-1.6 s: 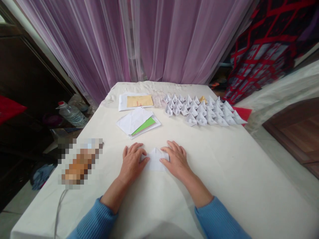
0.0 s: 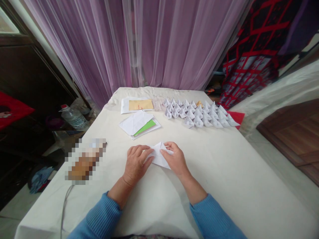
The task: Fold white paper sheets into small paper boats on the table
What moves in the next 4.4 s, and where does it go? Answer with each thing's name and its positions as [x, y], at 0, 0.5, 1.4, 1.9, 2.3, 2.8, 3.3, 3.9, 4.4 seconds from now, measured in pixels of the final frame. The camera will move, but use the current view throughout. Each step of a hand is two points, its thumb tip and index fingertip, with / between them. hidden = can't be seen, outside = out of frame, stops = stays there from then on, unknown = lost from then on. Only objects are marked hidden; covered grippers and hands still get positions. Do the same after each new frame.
left hand: [152, 156]/[153, 151] [146, 153]/[150, 154] [158, 166]/[161, 163] [158, 168]/[161, 166] [159, 170]/[162, 168] [159, 172]/[163, 169] [159, 172]/[163, 169] [163, 171]/[166, 166] [163, 163]/[161, 166]
right hand: [162, 150]/[163, 146] [160, 157]/[157, 157] [167, 164]/[163, 163] [167, 165]/[165, 167] [170, 164]/[169, 167] [169, 164]/[169, 166] [170, 163]/[169, 162] [171, 163]/[170, 161] [167, 152]/[170, 150]

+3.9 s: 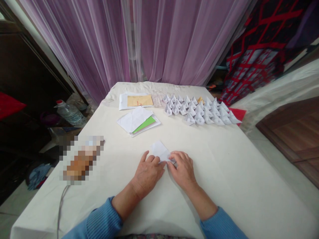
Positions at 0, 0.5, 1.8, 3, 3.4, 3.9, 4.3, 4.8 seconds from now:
folded white paper sheet: [160, 152] [162, 149] [170, 155] stops
left hand: [163, 169]/[165, 164] [163, 161]/[160, 165] [163, 159]/[163, 159] [163, 158]/[165, 159] [164, 158]/[166, 157] [165, 158]/[167, 157] [167, 159]/[171, 149] [170, 157]/[169, 152]
right hand: [171, 161]/[169, 159] [167, 150]/[169, 148] [172, 144]/[170, 144] [173, 147]/[170, 148] [174, 148]/[170, 150] [171, 152]/[168, 145] [174, 151]/[172, 145] [175, 150]/[172, 145]

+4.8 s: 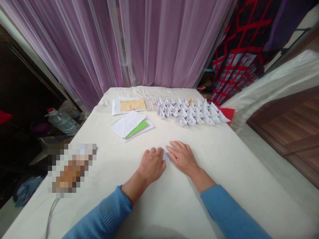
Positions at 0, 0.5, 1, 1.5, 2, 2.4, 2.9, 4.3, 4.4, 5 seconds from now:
folded white paper sheet: [166, 158] [161, 161] [160, 162] [160, 164] [159, 164] [157, 162] stops
left hand: [164, 160]/[163, 155] [152, 177]/[156, 166] [158, 178]/[157, 165] [154, 176]/[154, 167] [153, 177]/[154, 165] [149, 170]/[150, 172] [146, 162]/[146, 164] [148, 165]/[143, 170] stops
right hand: [169, 152]/[166, 147] [169, 152]/[166, 148] [170, 153]/[170, 156] [178, 169]/[168, 162] [169, 167]/[165, 167] [170, 164]/[167, 166] [170, 161]/[168, 163] [167, 161]/[167, 164] stops

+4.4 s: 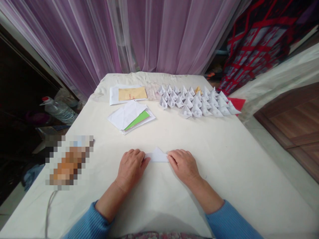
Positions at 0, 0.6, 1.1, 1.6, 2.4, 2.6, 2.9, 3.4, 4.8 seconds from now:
folded white paper sheet: [158, 156] [158, 156] [158, 156] [157, 156] [158, 154] [158, 155] [158, 155] [157, 155] [166, 151]
left hand: [148, 158]/[142, 163] [147, 157]/[143, 164] [147, 158]/[143, 163] [144, 157]/[147, 159] [151, 159]/[148, 158] [149, 160]/[147, 158] [145, 158]/[147, 158] [141, 157]/[146, 156] [160, 150]/[160, 151]
right hand: [169, 155]/[169, 158] [168, 155]/[168, 158] [168, 155]/[169, 158] [173, 157]/[166, 157] [163, 158]/[166, 157] [168, 158]/[167, 157] [172, 159]/[170, 158] [171, 159]/[171, 154] [173, 156]/[175, 145]

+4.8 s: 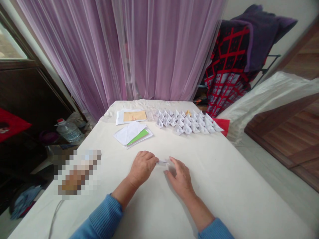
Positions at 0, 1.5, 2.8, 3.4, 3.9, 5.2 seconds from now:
folded white paper sheet: [162, 163] [156, 169] [152, 168] [153, 167] [153, 173] [155, 171]
left hand: [157, 162]/[158, 162] [149, 183]/[157, 173] [155, 187]/[159, 178] [155, 181]/[158, 176] [149, 171]/[147, 166] [149, 184]/[150, 187]
right hand: [169, 169]/[170, 158] [163, 169]/[161, 171] [163, 169]/[163, 161] [165, 172]/[162, 171] [163, 176]/[160, 171] [157, 181]/[154, 181]

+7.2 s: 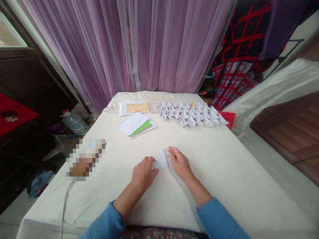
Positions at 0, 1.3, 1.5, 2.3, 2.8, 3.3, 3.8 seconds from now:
folded white paper sheet: [161, 161] [161, 156] [159, 152] [160, 150] [159, 152] [155, 146] [153, 146]
left hand: [155, 169]/[154, 163] [151, 157]/[152, 155] [149, 151]/[150, 151] [146, 152]/[156, 149] [149, 148]/[152, 147] [156, 146]/[154, 144] [154, 150]/[154, 143]
right hand: [170, 154]/[167, 148] [170, 152]/[168, 151] [170, 149]/[167, 152] [170, 149]/[165, 147] [168, 151]/[166, 152] [165, 151]/[161, 151] [159, 153]/[157, 152]

